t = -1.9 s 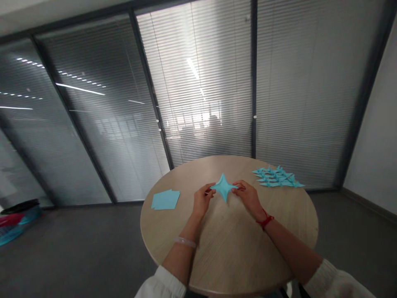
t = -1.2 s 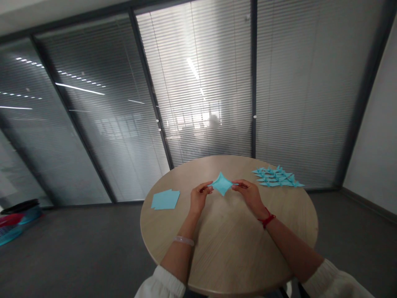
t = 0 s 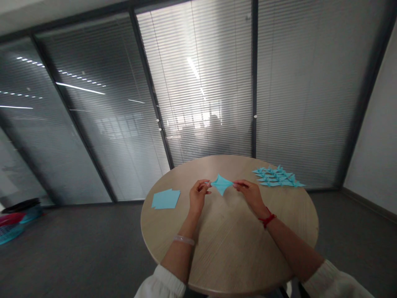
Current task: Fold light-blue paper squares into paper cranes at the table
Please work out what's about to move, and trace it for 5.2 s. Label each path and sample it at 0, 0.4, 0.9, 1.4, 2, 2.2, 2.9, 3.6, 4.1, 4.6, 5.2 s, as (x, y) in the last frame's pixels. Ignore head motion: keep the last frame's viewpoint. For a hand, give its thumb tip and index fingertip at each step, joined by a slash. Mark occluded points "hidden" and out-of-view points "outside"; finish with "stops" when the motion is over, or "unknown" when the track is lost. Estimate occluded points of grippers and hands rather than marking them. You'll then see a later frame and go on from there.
left hand: (210, 184)/(209, 182) (207, 183)/(208, 181) (207, 183)/(209, 183) (216, 188)/(212, 182) (219, 191)/(214, 182) (219, 191)/(214, 184) (222, 193)/(212, 181) (217, 189)/(216, 185) (215, 187)/(215, 184) (211, 185)/(211, 182) (218, 190)/(216, 182)
right hand: (235, 185)/(233, 184) (234, 185)/(233, 185) (234, 186)/(234, 187) (230, 191)/(230, 190) (228, 193)/(227, 194) (228, 192)/(228, 194) (230, 191)/(227, 187) (232, 188)/(229, 180) (231, 189)/(229, 185) stops

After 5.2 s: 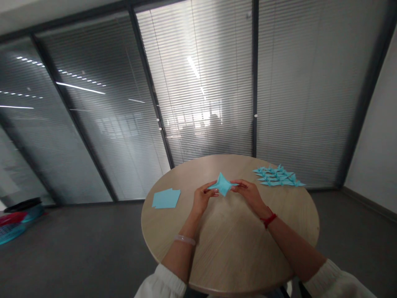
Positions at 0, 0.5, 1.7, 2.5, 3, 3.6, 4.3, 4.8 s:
partly folded light-blue origami paper: (223, 185) (223, 185) (223, 186) (223, 187) (222, 187) (221, 187) (221, 188) (225, 200)
left hand: (219, 190)/(216, 182) (217, 189)/(216, 184) (218, 190)/(217, 184) (219, 189)/(216, 186) (215, 186)/(213, 185) (208, 182)/(210, 185) (220, 190)/(219, 188) (225, 198)/(223, 187)
right hand: (232, 188)/(230, 183) (232, 188)/(230, 182) (231, 189)/(229, 184) (230, 190)/(229, 189) (231, 188)/(228, 186) (234, 185)/(229, 183) (232, 186)/(228, 186) (227, 195)/(224, 190)

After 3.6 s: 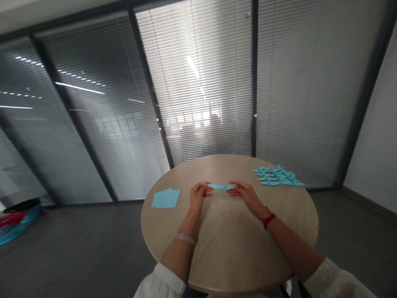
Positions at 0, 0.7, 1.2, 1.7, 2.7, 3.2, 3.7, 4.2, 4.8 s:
partly folded light-blue origami paper: (221, 187) (220, 188) (224, 199) (225, 200) (223, 196) (224, 192) stops
left hand: (207, 182)/(210, 185) (220, 190)/(218, 188) (224, 198)/(223, 187) (223, 195)/(224, 187) (218, 187)/(214, 181) (220, 191)/(215, 182) (220, 192)/(211, 177) (221, 193)/(212, 177) (219, 191)/(220, 184)
right hand: (233, 185)/(229, 183) (232, 186)/(227, 186) (227, 194)/(224, 189) (228, 193)/(228, 193) (229, 191)/(231, 187) (231, 190)/(230, 182) (227, 192)/(227, 180) (226, 193)/(224, 187) (229, 190)/(226, 188)

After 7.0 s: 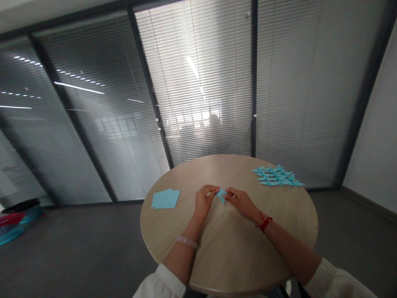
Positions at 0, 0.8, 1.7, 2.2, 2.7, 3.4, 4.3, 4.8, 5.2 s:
left hand: (219, 190)/(221, 189) (221, 193)/(224, 196) (222, 192)/(226, 194) (223, 201)/(223, 187) (224, 197)/(224, 189) (223, 195)/(223, 191) (223, 195)/(224, 192) (222, 192)/(223, 191) (221, 191)/(223, 192)
right hand: (224, 196)/(224, 198) (225, 195)/(225, 199) (225, 193)/(226, 198) (226, 192)/(227, 188) (230, 188)/(229, 190) (229, 191)/(228, 192) stops

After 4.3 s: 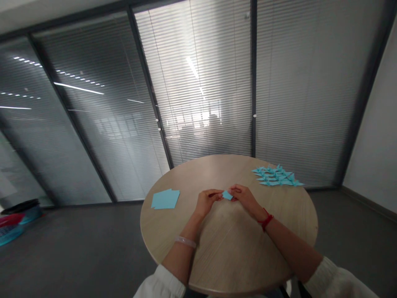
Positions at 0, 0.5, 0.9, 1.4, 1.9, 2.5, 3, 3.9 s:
partly folded light-blue origami paper: (227, 195) (227, 196) (226, 196) (227, 197) (227, 195) (229, 198) (229, 201) (229, 204)
right hand: (228, 191)/(228, 192) (228, 193)/(226, 193) (227, 194)/(227, 193) (226, 195)/(226, 195) (228, 193)/(225, 188) (227, 195)/(226, 193) (227, 197)/(224, 198) (226, 199)/(224, 201)

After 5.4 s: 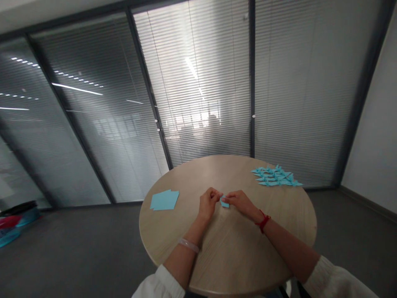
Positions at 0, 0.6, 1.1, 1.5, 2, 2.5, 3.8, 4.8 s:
partly folded light-blue origami paper: (225, 203) (224, 203) (222, 199) (221, 200) (220, 198) (219, 197) (220, 196) (221, 203)
left hand: (221, 194)/(219, 197) (223, 195)/(219, 195) (221, 193)/(217, 192) (222, 195)/(220, 195) (220, 193)/(217, 192) (219, 192)/(216, 190) (218, 191)/(215, 189) (222, 196)/(220, 193)

